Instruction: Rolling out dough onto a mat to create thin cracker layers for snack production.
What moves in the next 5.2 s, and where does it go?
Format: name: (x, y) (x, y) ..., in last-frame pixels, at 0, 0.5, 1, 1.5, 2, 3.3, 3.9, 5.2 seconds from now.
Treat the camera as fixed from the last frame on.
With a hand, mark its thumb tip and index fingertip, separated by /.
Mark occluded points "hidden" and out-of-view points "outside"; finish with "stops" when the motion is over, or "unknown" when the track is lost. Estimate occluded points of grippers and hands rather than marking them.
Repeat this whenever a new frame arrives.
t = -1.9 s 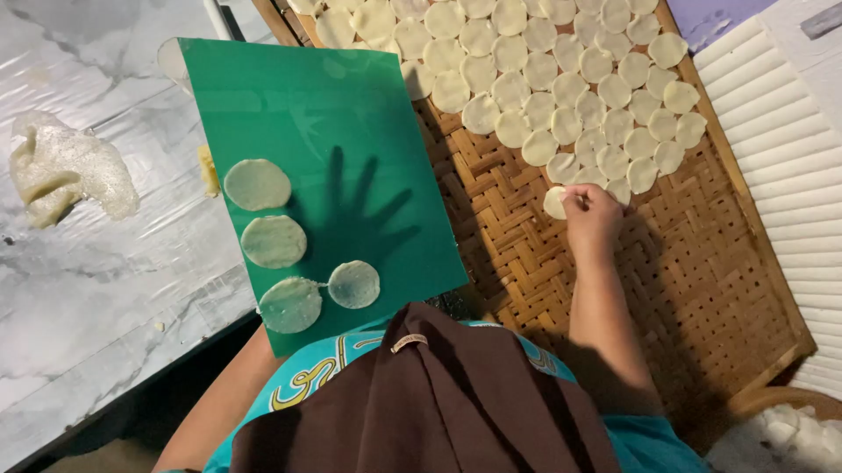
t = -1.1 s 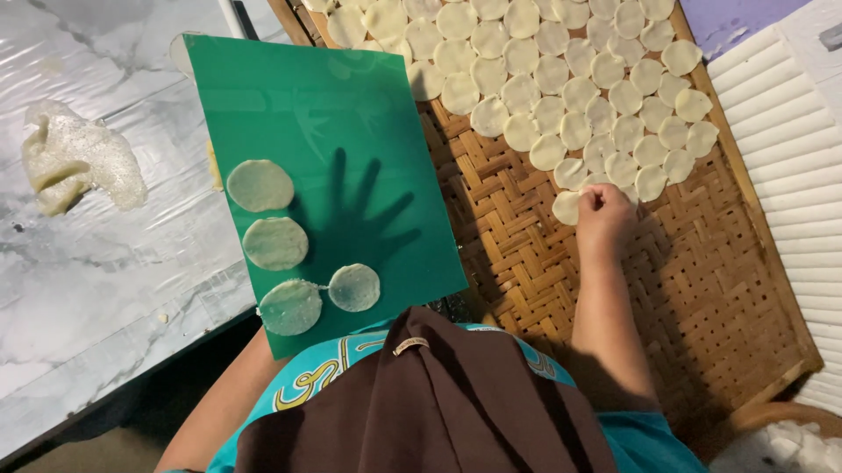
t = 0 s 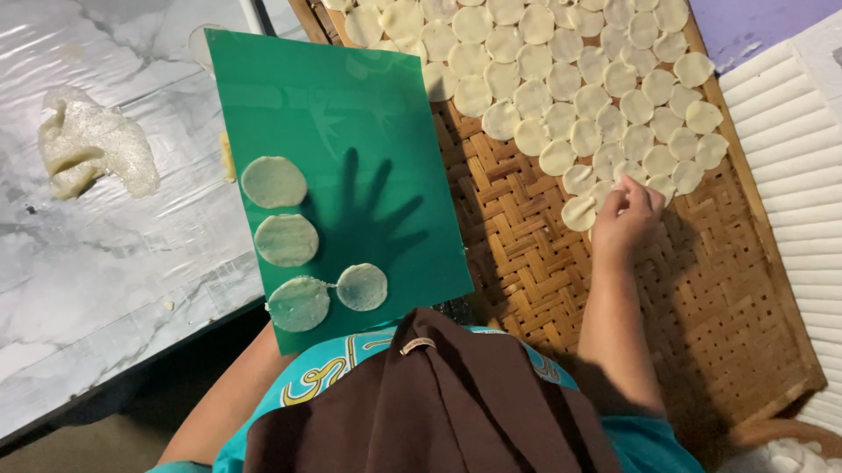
green plastic mat: (339, 184) (359, 186) (379, 156) (369, 159) (345, 156) stops
thin dough disc: (362, 286) (370, 285) (417, 260) (462, 235) (447, 216) (524, 206) (552, 197) (542, 195)
thin dough disc: (274, 181) (286, 182) (316, 189) (361, 246) (357, 257) (353, 247) stops
thin dough disc: (287, 240) (303, 235) (349, 237) (407, 265) (405, 265) (399, 257) (399, 258) (403, 267)
thin dough disc: (299, 304) (315, 298) (375, 288) (447, 284) (443, 271) (439, 265) (442, 266) hidden
left hand: (293, 232)/(348, 157) (281, 185)/(350, 155) (225, 218)/(348, 179) (313, 215)/(364, 233) (299, 229)/(360, 248) (297, 218)/(364, 231) (296, 219)/(358, 226) (292, 218)/(374, 240)
right hand: (621, 189)/(622, 179) (472, 245)/(471, 242) (506, 192)/(505, 186) (495, 140)/(500, 121) (436, 228)/(454, 224) (542, 207)/(543, 202) (573, 194)/(576, 191) (384, 270)/(379, 254)

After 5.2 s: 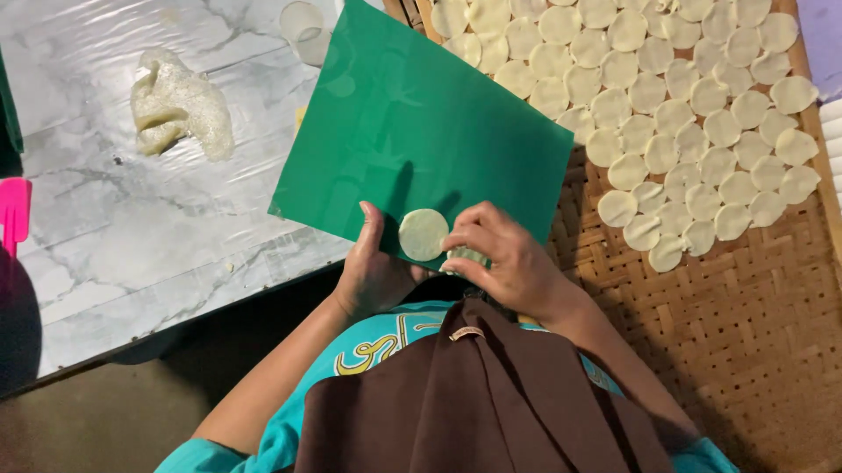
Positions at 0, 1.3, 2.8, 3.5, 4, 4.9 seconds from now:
green plastic mat: (421, 147) (397, 160) (392, 141) (385, 146) (394, 148) (384, 143)
thin dough disc: (424, 234) (531, 178) (592, 181) stops
thin dough disc: (466, 259) (450, 261) (440, 246) (441, 237) (447, 248) (543, 202)
thin dough disc: hidden (487, 275) (481, 259) (483, 248) (482, 250) (479, 255)
left hand: (363, 197)/(440, 229) (412, 272)/(358, 208) (339, 192)/(410, 194) (332, 189)/(404, 188) (342, 196)/(413, 198) (337, 201)/(398, 197)
right hand: (448, 259)/(444, 243) (561, 159)/(556, 160) (613, 186)/(615, 183) (567, 186)/(558, 193) (454, 238)/(457, 230) (571, 190)/(567, 183)

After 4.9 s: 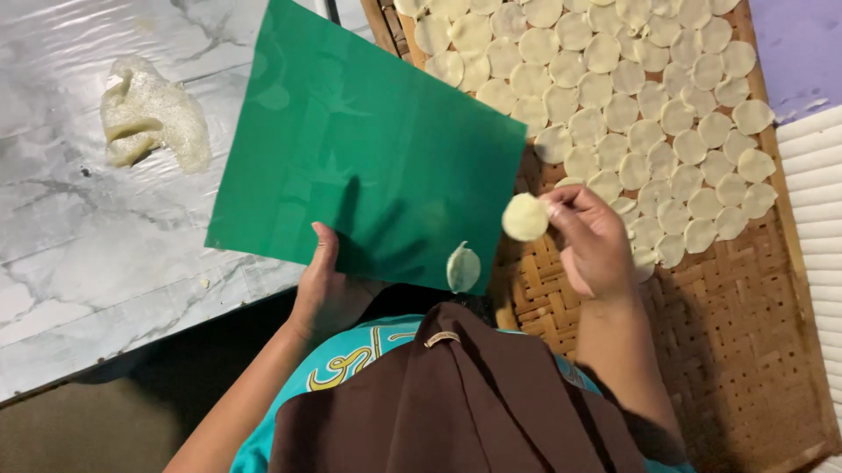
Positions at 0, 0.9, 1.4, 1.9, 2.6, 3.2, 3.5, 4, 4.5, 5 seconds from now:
green plastic mat: (368, 158) (337, 149) (339, 153) (342, 146) (351, 149) (339, 163) (339, 162) (338, 164) (353, 163) (359, 183)
thin dough disc: (525, 217) (547, 176) stops
thin dough disc: (463, 269) (448, 256) (458, 235) (465, 230) (492, 241) (539, 215) stops
left hand: (320, 217)/(382, 212) (295, 215)/(358, 194) (294, 217)/(368, 193) (334, 239)/(385, 229) (338, 227)/(394, 220) (326, 224)/(389, 236) (325, 219)/(384, 224) (317, 222)/(379, 230) (323, 231)/(383, 228) (305, 238)/(336, 226)
right hand: (552, 206)/(548, 199) (580, 183)/(571, 167) (518, 207)/(517, 214) (460, 238)/(468, 231) (515, 232)/(513, 228) (565, 217)/(560, 203) (563, 219)/(557, 200) (554, 205)/(560, 198) (584, 180)/(598, 160) (499, 136)/(499, 142)

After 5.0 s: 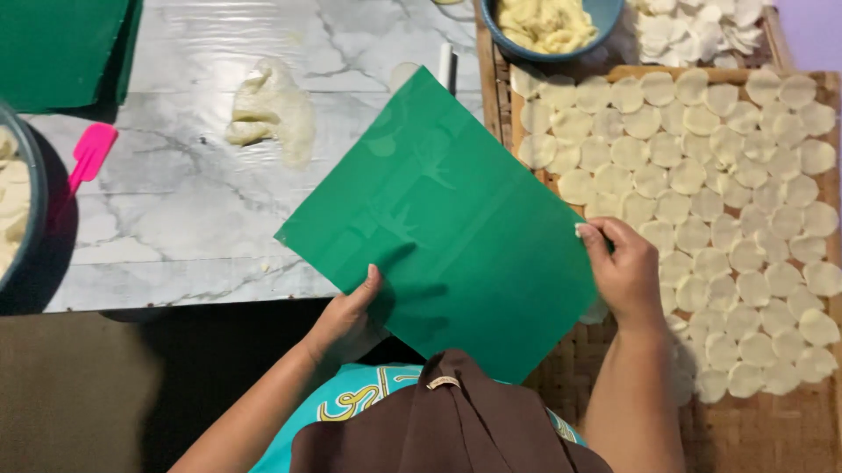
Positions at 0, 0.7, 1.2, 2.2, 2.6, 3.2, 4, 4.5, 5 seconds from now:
green plastic mat: (445, 230) (324, 146) (281, 139) (283, 108) stops
lump of yellow dough: hidden hidden (378, 166) (391, 166) (397, 173) (285, 79) (302, 91) stops
white rolling pin: (446, 68) (446, 68) (446, 68) (446, 68) (446, 68) (446, 68) (449, 113) (270, 62) (289, 65)
left hand: (381, 263)/(405, 259) (201, 176)/(212, 149) (194, 123)/(181, 100) (281, 106)/(286, 73) (285, 85)/(287, 53) (221, 40)/(225, 14) (268, 60)/(254, 13) (244, 30)/outside (251, 32)/(245, 7)
right hand: (581, 227)/(579, 232) (425, 184)/(425, 194) (327, 188)/(338, 189) (363, 175)/(370, 147) (372, 174)/(377, 143) (240, 68)/(259, 34) (429, 160)/(449, 151) (304, 82)/(291, 48) (302, 45)/(334, 64)

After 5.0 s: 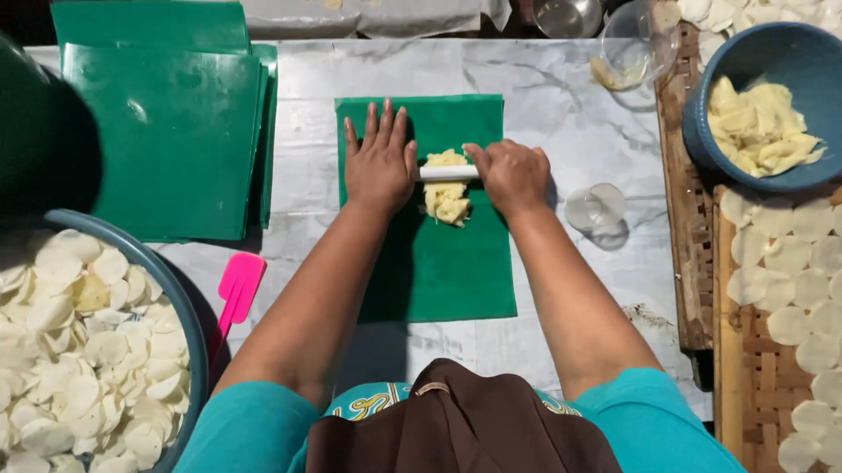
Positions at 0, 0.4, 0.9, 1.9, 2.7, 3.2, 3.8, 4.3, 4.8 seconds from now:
white rolling pin: (450, 173) (449, 175) (449, 172) (450, 213) (476, 158) (468, 173) (446, 185) (450, 223) (449, 177)
left hand: (417, 145)/(405, 110) (415, 138)/(401, 98) (415, 132)/(396, 97) (413, 205)/(403, 166) (451, 255)/(453, 225) (367, 168)/(376, 136) (416, 143)/(397, 101) (414, 220)/(409, 186) (410, 190)/(406, 153)
right hand: (466, 151)/(494, 165) (477, 149)/(502, 116) (478, 147)/(497, 150) (472, 219)/(497, 176) (518, 206)/(527, 181) (519, 206)/(519, 181) (469, 156)/(490, 122) (497, 237)/(490, 207) (481, 207)/(495, 170)

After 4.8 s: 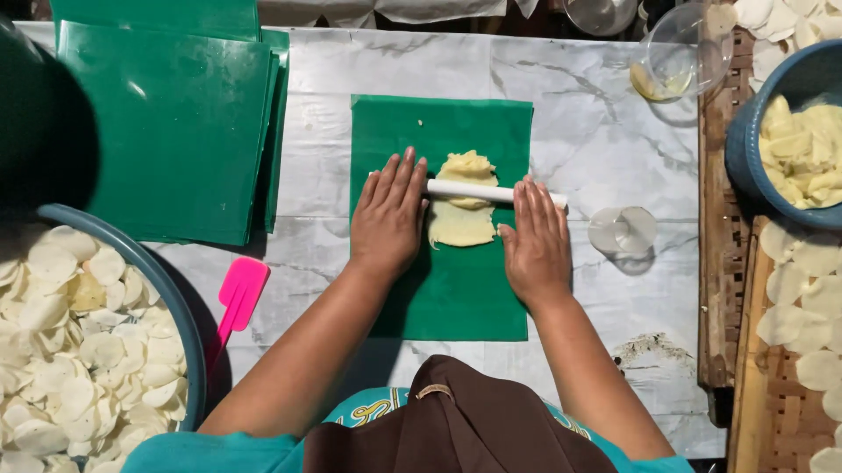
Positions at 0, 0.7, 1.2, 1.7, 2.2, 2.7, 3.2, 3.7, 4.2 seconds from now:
white rolling pin: (468, 191) (464, 196) (458, 231) (464, 187) (461, 183) (461, 182) (459, 200) (456, 224) (452, 256)
left hand: (425, 201)/(423, 162) (429, 157)/(422, 121) (416, 236)/(417, 201) (426, 180)/(430, 166) (427, 164)/(413, 123) (427, 161)/(412, 123) (417, 200)/(402, 162) (415, 186)/(400, 145) (409, 253)/(396, 218)
right hand: (501, 225)/(519, 186) (493, 172)/(514, 139) (489, 246)/(502, 206) (495, 199)/(510, 165) (490, 170)/(520, 133) (492, 172)/(525, 135) (487, 211)/(517, 172) (489, 185)/(516, 148) (494, 266)/(506, 233)

